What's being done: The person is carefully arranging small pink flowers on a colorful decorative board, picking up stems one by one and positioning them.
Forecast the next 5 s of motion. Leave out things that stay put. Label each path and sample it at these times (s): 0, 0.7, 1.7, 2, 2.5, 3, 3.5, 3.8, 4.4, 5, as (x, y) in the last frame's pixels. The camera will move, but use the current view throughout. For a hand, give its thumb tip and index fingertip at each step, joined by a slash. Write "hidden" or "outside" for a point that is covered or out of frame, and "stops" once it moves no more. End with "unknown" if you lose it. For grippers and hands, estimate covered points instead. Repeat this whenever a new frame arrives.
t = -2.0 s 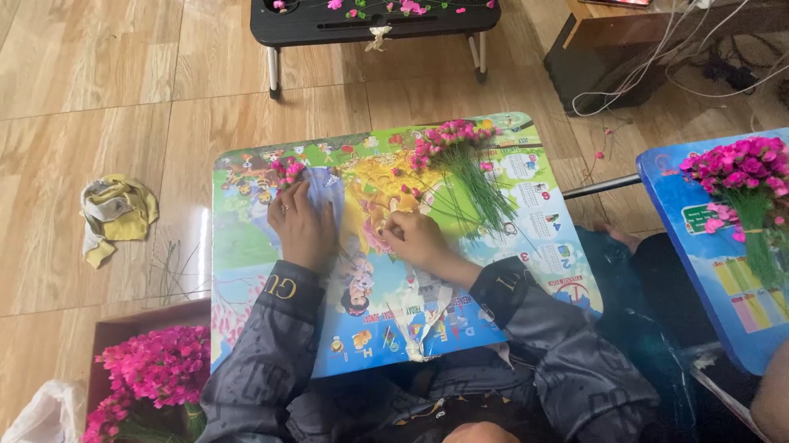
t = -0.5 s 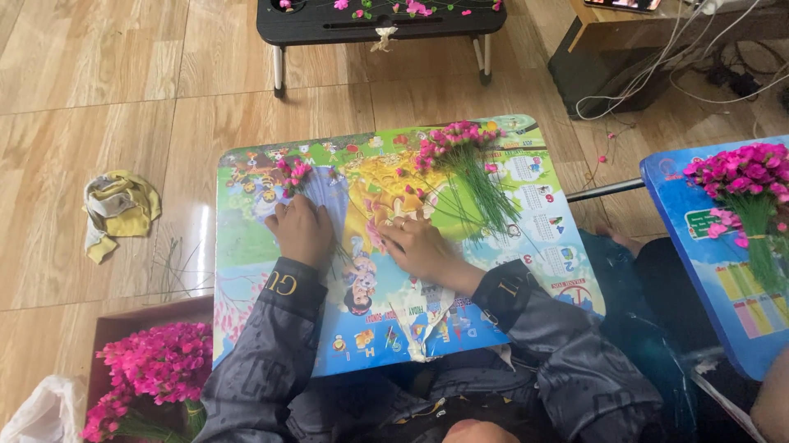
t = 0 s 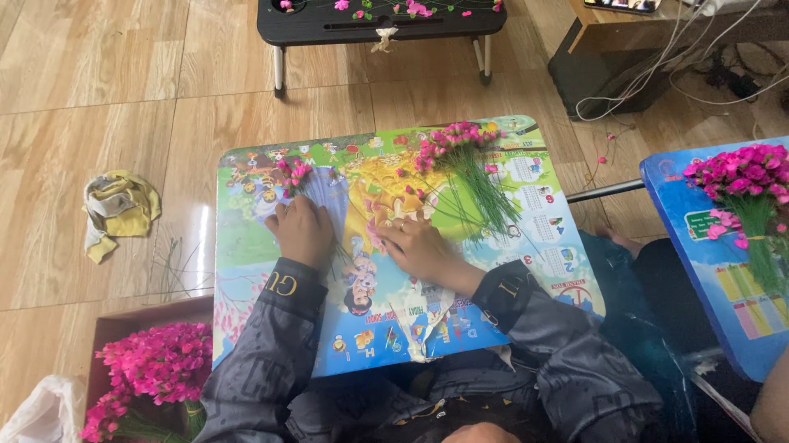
small pink flower with green stem: (409, 190) (409, 190) (409, 190) (409, 190) (409, 190) (410, 189) (401, 203) (387, 214) (382, 220) (380, 220)
small pink flower with green stem: (420, 194) (420, 194) (420, 194) (420, 194) (420, 194) (418, 192) (414, 199) (399, 214) (391, 220) (390, 219)
left hand: (323, 213)/(314, 214) (326, 213)/(318, 213) (338, 210)/(326, 215) (338, 213)/(326, 217) (320, 213)/(311, 207) (339, 212)/(332, 205) (347, 217)/(341, 206) (373, 223)/(373, 201) (381, 228)/(381, 222) (382, 238)/(378, 234)
right hand: (385, 243)/(379, 236) (383, 245)/(375, 235) (386, 245)/(364, 237) (388, 249)/(368, 236) (427, 208)/(435, 205) (422, 204)/(429, 199) (419, 205)/(424, 205) (401, 214)/(396, 213) (394, 231)/(386, 229) (396, 235)/(387, 230)

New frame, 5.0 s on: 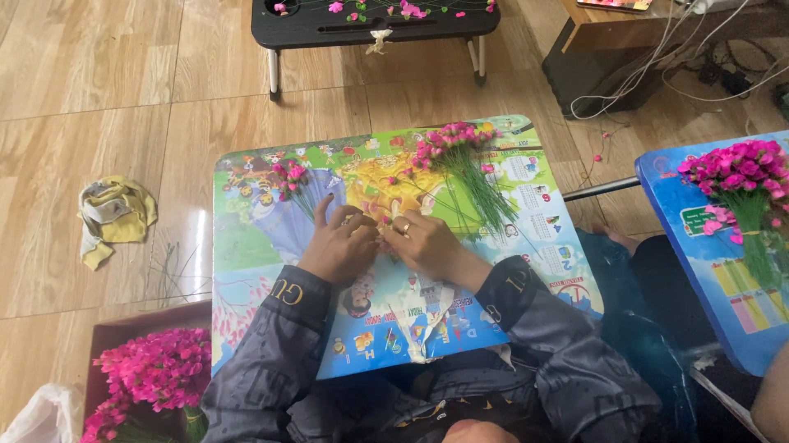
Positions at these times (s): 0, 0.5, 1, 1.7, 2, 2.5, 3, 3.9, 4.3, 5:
small pink flower with green stem: (376, 221) (374, 223) (373, 222) (299, 182) (296, 175) hidden hidden hidden hidden hidden
left hand: (379, 239)/(375, 235) (370, 233)/(370, 229) (371, 241)/(371, 232) (316, 203)/(319, 199) (309, 197)/(310, 193) (377, 233)/(371, 203) (355, 221)/(342, 206) (361, 227)/(360, 225) (351, 218)/(350, 215) (328, 200)/(327, 194)
right hand: (392, 236)/(384, 231) (395, 234)/(387, 233) (396, 236)/(381, 231) (390, 252)/(391, 248) (392, 252)/(392, 249) (381, 244)/(390, 240) (428, 207)/(430, 202) (395, 229)/(396, 230) (406, 214)/(400, 217) (410, 206)/(409, 206)

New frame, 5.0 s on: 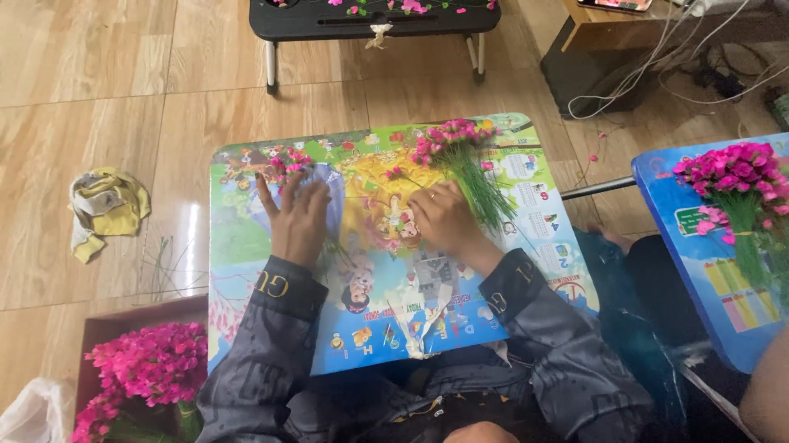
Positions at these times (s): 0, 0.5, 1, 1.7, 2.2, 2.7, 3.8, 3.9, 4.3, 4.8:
small pink flower with green stem: hidden hidden hidden hidden hidden (404, 169) (372, 205) (370, 206) (294, 186) (292, 186)
left hand: (328, 195)/(327, 189) (308, 205)/(286, 212) (345, 205)/(317, 217) (320, 214)/(312, 221) (339, 211)/(329, 222) (359, 213)/(348, 224) (358, 221)/(360, 220) (356, 218)/(357, 217) (342, 210)/(342, 209) (335, 210)/(337, 209)
right hand: (411, 203)/(410, 202) (390, 232)/(386, 221) (390, 228)/(378, 221) (439, 202)/(437, 194) (434, 203)/(431, 191) (429, 196)/(427, 191) (405, 208)/(394, 211) (410, 206)/(397, 206) (419, 199)/(413, 200) (411, 208)/(409, 206)

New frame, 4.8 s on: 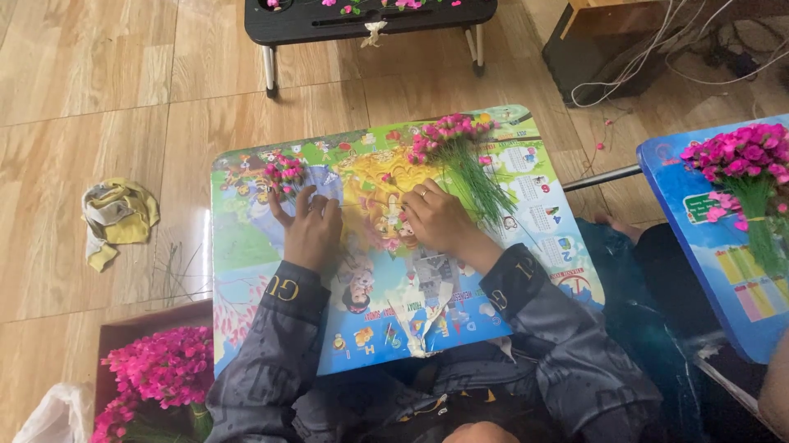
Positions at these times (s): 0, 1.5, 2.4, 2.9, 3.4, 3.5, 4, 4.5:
left hand: (331, 211)/(333, 210) (304, 195)/(279, 176) (327, 199)/(280, 174) (326, 198)/(282, 174) (325, 198)/(282, 174) (323, 196)/(280, 175) stops
right hand: (406, 206)/(403, 204) (424, 192)/(419, 195) (571, 153)/(567, 155) (566, 158)/(559, 156) (571, 151)/(563, 153) (572, 151)/(569, 149) (576, 150)/(578, 145) (587, 129)/(594, 119)

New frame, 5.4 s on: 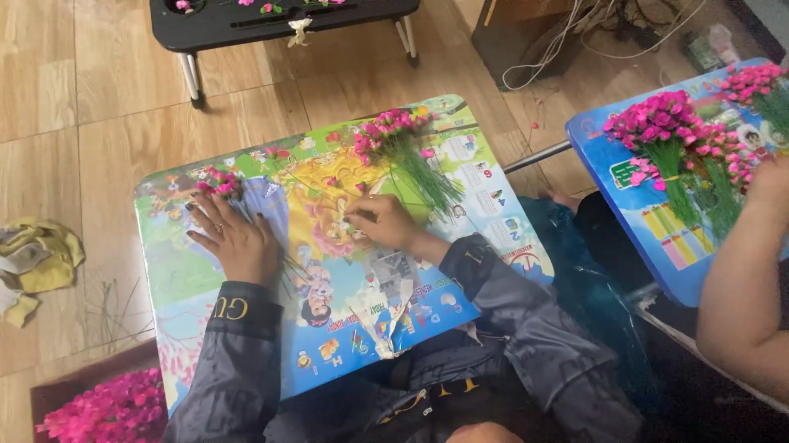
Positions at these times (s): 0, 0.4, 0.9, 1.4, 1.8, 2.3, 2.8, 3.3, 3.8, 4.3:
small pink flower with green stem: (332, 181) (332, 181) (332, 181) (332, 181) (332, 181) (332, 181) (332, 181) (332, 181) (332, 181) (330, 203)
small pink flower with green stem: (362, 187) (362, 187) (362, 187) (362, 187) (361, 188) (335, 206) (316, 231) (236, 195) hidden hidden
left hand: (263, 218)/(214, 195) (257, 215)/(197, 200) (262, 218)/(204, 201) (271, 217)/(218, 202) (277, 222)/(227, 199) (305, 227)/(267, 192) (311, 233)/(308, 231) (262, 213)/(258, 209) (287, 216)/(234, 193) (289, 221)/(264, 193)
right hand: (349, 219)/(346, 219) (347, 224)/(354, 228) (335, 227)/(338, 219) (321, 238)/(312, 228) (367, 192)/(365, 192) (349, 197)/(347, 200) (337, 217)/(325, 218) (355, 189)/(356, 191) (341, 228)/(337, 221) (354, 209)/(352, 206)

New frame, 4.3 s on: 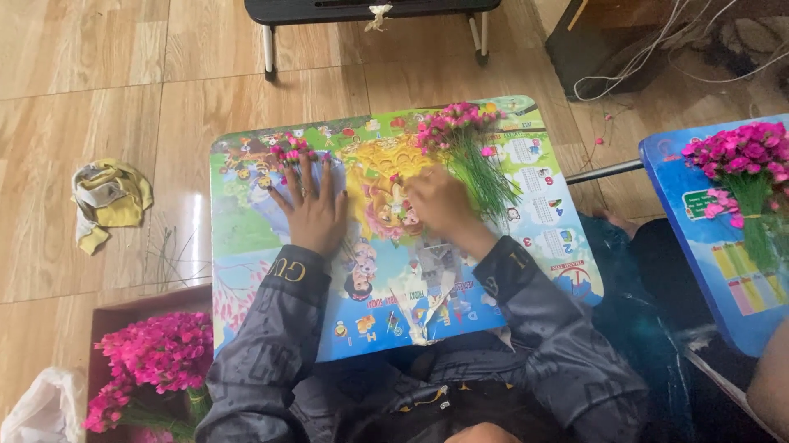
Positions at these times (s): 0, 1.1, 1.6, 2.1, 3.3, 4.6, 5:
small pink flower with green stem: (396, 178) (376, 193) (340, 190) (341, 186) (282, 181) hidden hidden
left hand: (347, 194)/(328, 163) (369, 212)/(367, 207) (336, 189)/(339, 183) (337, 189)/(336, 180) (288, 180)/(278, 184) (343, 196)/(332, 189) (369, 206)/(374, 197)
right hand: (408, 192)/(407, 189) (384, 212)/(386, 207) (393, 200)/(390, 199) (410, 196)/(391, 191) (373, 226)/(384, 231) (454, 145)/(454, 150) (391, 206)/(392, 200)

